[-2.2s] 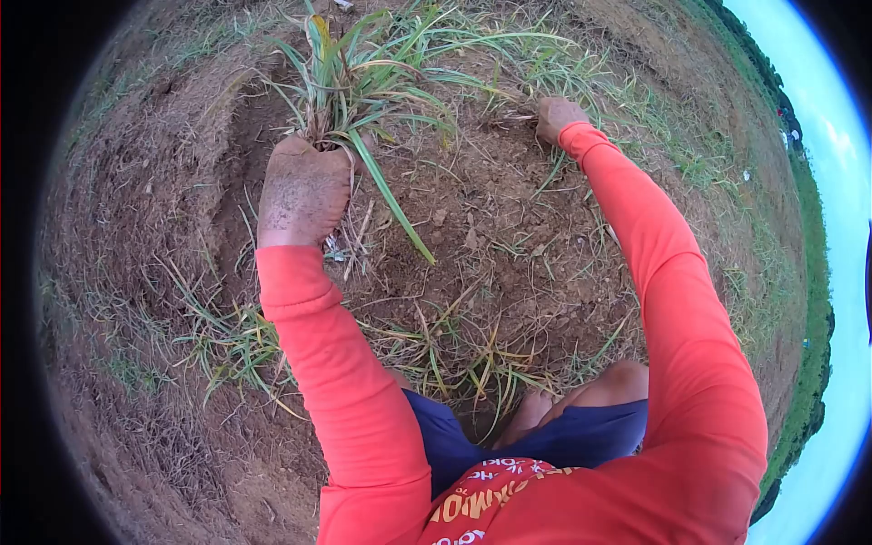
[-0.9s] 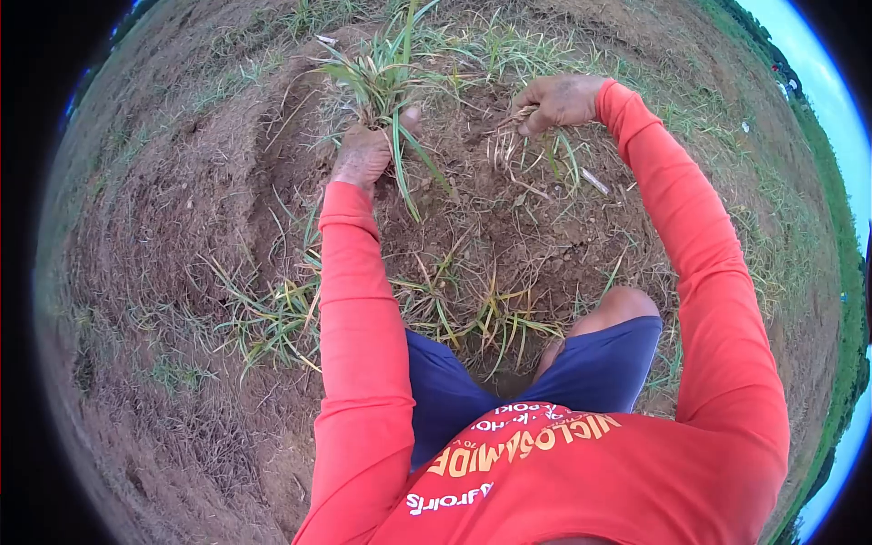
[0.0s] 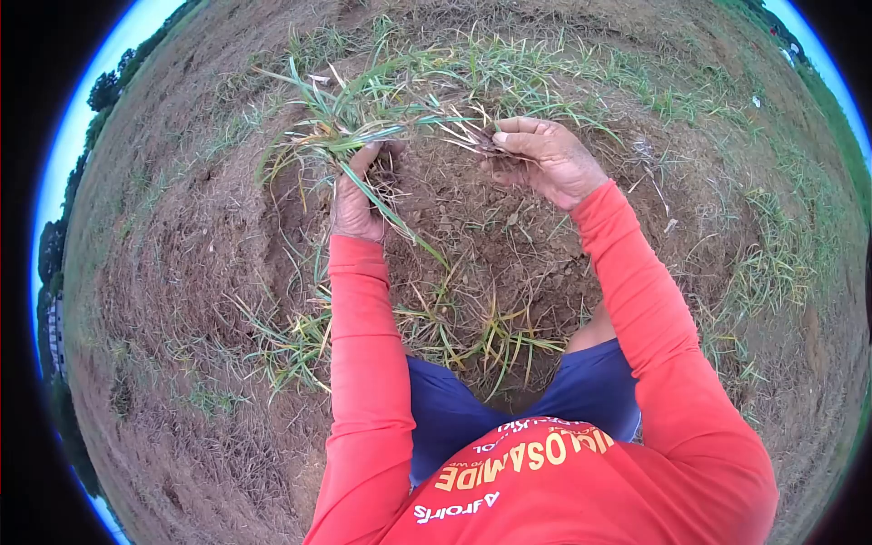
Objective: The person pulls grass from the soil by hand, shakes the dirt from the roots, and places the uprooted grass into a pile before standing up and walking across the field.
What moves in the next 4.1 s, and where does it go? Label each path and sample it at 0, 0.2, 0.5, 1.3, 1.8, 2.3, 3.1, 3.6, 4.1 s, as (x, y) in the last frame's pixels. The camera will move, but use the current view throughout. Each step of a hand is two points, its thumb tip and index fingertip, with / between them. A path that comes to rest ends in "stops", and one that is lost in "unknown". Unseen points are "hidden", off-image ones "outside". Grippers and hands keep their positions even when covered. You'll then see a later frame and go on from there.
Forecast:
large bunch of green grass: (341, 134) (360, 125) (414, 116) (387, 122) (404, 118) (402, 122) (433, 118) (665, 207) (744, 365)
small grass tuft: (463, 129) (482, 124) hidden hidden hidden hidden hidden hidden hidden
left hand: (374, 143)/(384, 136) (379, 137)/(393, 131) (453, 143)/(456, 135) (425, 149)/(432, 141) (438, 153)/(443, 143) (440, 154)/(443, 143) (448, 148)/(463, 145) (519, 208)/(521, 202) (476, 176)/(472, 171)
right hand: (502, 136)/(487, 131) (514, 127)/(495, 121) (489, 141)/(481, 131) (505, 137)/(498, 139) (487, 154)/(477, 151) (478, 154)/(470, 157) (452, 197)/(469, 145) (659, 259)/(670, 240) (694, 297)/(706, 288)

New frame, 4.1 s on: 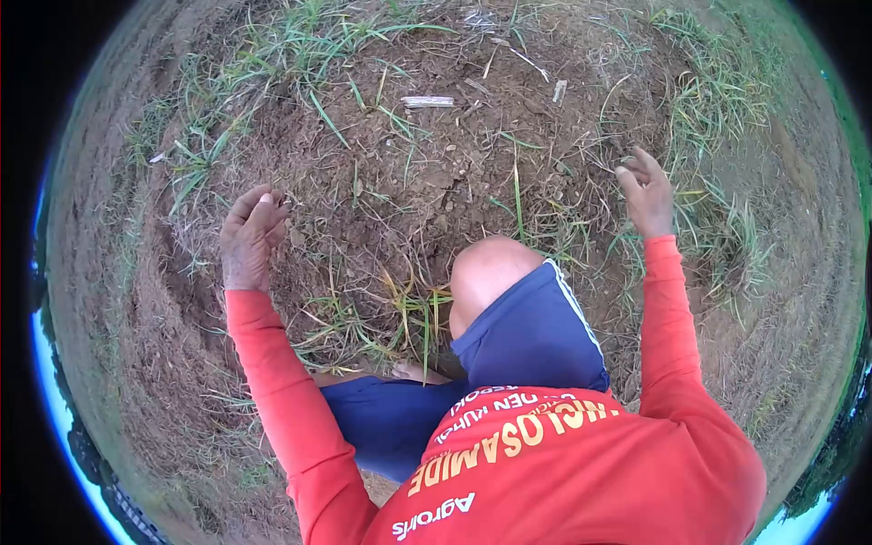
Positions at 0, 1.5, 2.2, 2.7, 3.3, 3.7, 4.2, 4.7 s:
bunch of grass with muddy roots: hidden hidden hidden (324, 187) (294, 178) (284, 171) (252, 176) (224, 203)
pale dry stalk piece: (428, 102) (428, 102) (409, 109) (411, 107) (413, 104) (413, 104) (413, 104) (385, 144)
left hand: (265, 197)/(267, 187) (239, 252)/(243, 244) (275, 232)/(276, 223) (316, 202)/(317, 205) (288, 197)/(291, 203) (281, 186)/(290, 204) (258, 180)/(285, 181) (225, 204)/(240, 210)
right hand: (622, 170)/(636, 150) (426, 146)/(437, 141) (414, 113)/(417, 114) (350, 118)/(357, 116) (365, 19)/(370, 13) outside (316, 49)/(324, 53) (381, 138)/(378, 130)

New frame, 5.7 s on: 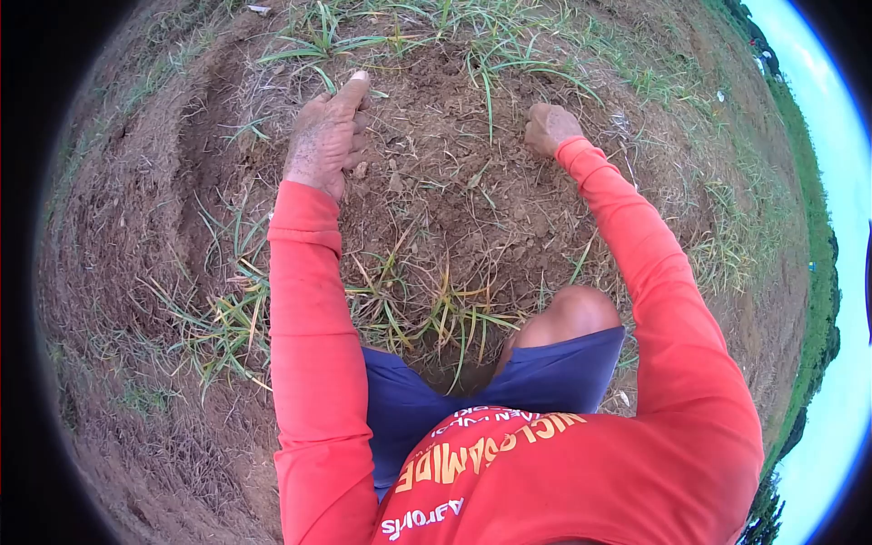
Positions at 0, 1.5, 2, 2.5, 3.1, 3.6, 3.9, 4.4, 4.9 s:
bunch of grass with muddy roots: (371, 71) (398, 74) (365, 64) (362, 78) (401, 67) (417, 151) (361, 186) (343, 193) (345, 188)
left hand: (368, 72)/(363, 103) (395, 84)/(394, 103) (367, 76)/(367, 94) (364, 87)/(361, 106) (407, 84)/(404, 111) (391, 114)/(401, 125) (373, 101)/(367, 117) (353, 93)/(341, 115) (356, 75)/(356, 93)
right hand: (534, 130)/(538, 124) (513, 69)/(516, 68) (526, 72)/(537, 70) (556, 44)/(566, 52) (573, 65)/(576, 72) (473, 122)/(466, 109) (485, 76)/(486, 71) (490, 65)/(497, 63) (519, 7)/(523, 23)

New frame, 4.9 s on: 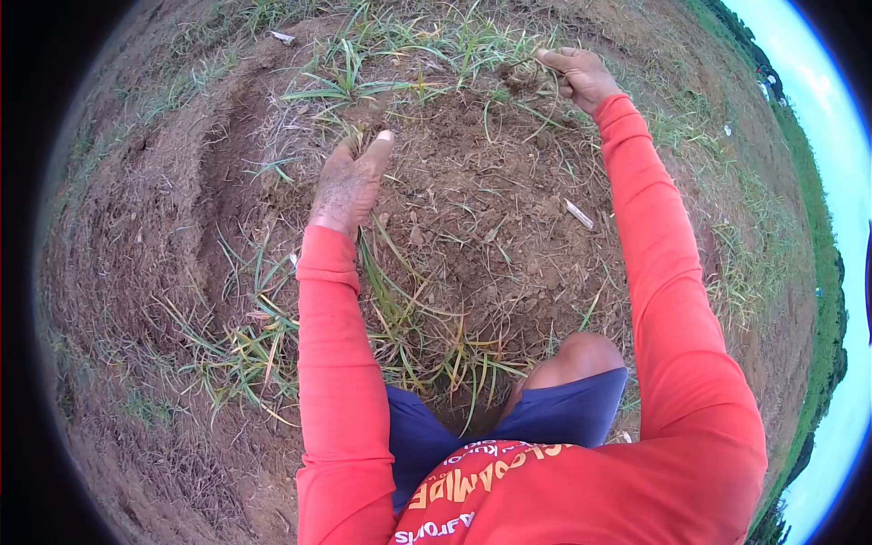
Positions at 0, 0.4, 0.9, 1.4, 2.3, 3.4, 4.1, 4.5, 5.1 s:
bunch of grass with muddy roots: (371, 245) (419, 247) (407, 222) (334, 196) (344, 197) (392, 219) (393, 219) (394, 209) (264, 209)
small grass tuft: hidden hidden hidden (484, 79) (524, 48) hidden hidden hidden hidden
small grass tuft: hidden hidden hidden hidden hidden (499, 93) (528, 61) (489, 93) hidden
left hand: (384, 135)/(383, 149) (427, 155)/(430, 167) (386, 136)/(388, 151) (325, 118)/(325, 132) (344, 120)/(345, 133) (388, 180)/(382, 195) (390, 178)/(374, 192) (395, 153)/(388, 166) (243, 158)/(238, 151)
right hand: (540, 61)/(543, 77) (551, 101)/(555, 115) (495, 117)/(492, 111) (490, 100)/(493, 98) (529, 36)/(540, 38) (503, 104)/(505, 105) (534, 52)/(542, 55) (501, 94)/(499, 100) (413, 115)/(417, 110)

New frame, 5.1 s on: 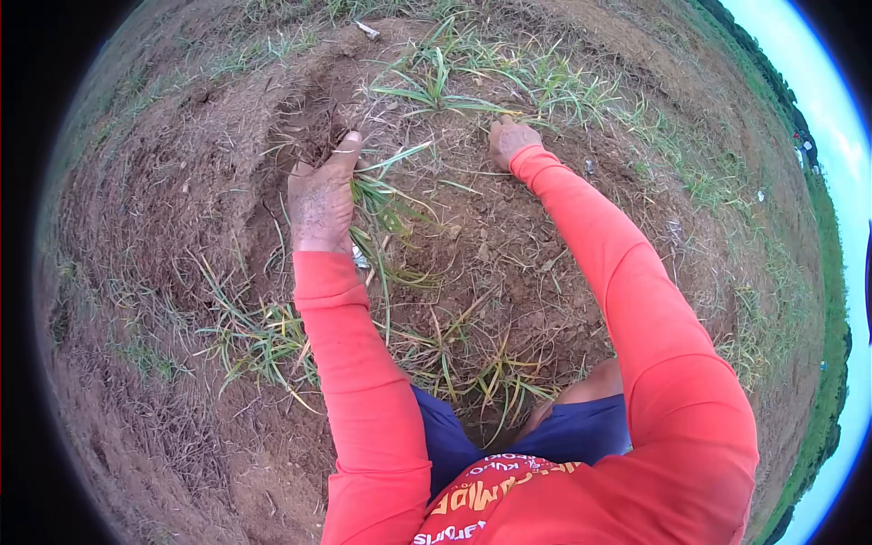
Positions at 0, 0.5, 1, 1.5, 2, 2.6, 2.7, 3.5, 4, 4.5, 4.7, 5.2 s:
bunch of grass with muddy roots: (365, 191) (328, 198) (361, 198) (479, 223) (485, 194) (478, 231) (483, 235) (502, 241) (481, 244) (474, 238) (467, 240) (442, 242)
left hand: (358, 135)/(349, 126) (318, 143)/(316, 139) (356, 135)/(352, 132) (499, 171)/(489, 179) (511, 160)/(496, 147) (509, 183)/(487, 171) (514, 184)/(491, 172) (535, 203)/(514, 185) (517, 196)/(491, 181) (505, 189)/(482, 175) (500, 190)/(475, 175) (476, 194)/(449, 177)
right hand: (495, 138)/(499, 133) (502, 137)/(515, 134) (542, 110)/(552, 112) (550, 152)/(540, 145) (630, 169)/(627, 165) (653, 154)/(654, 153) (660, 154)/(663, 154) (650, 175)/(646, 179) (651, 182)/(655, 188) (640, 183)/(638, 172) (639, 179)/(640, 175) (665, 168)/(665, 167)

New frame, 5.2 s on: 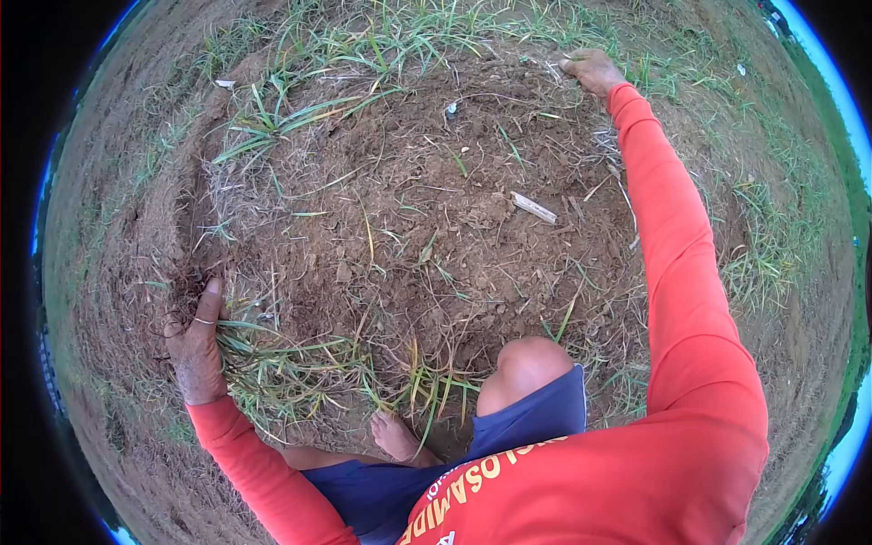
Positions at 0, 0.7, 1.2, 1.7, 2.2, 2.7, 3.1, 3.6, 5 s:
bunch of grass with muddy roots: (225, 327) (224, 334) (229, 320) (256, 315) (460, 343) (706, 402) (720, 426) stops
small grass tuft: hidden (540, 95) (570, 48) (594, 83) hidden hidden hidden hidden hidden
left hand: (215, 284)/(205, 272) (212, 293)/(203, 280) (221, 277)/(214, 269) (263, 282)/(256, 259) (427, 265)/(446, 253) (378, 225)/(380, 213) (318, 248)/(325, 245) (280, 261)/(288, 255) (296, 263)/(302, 259)
right hand: (561, 66)/(566, 65) (533, 109)/(541, 101) (571, 31)/(570, 33) (580, 86)/(570, 80) (459, 301)/(472, 243) (728, 388)/(746, 377) (666, 327)/(672, 325) (660, 308)/(664, 314) (703, 290)/(696, 288)

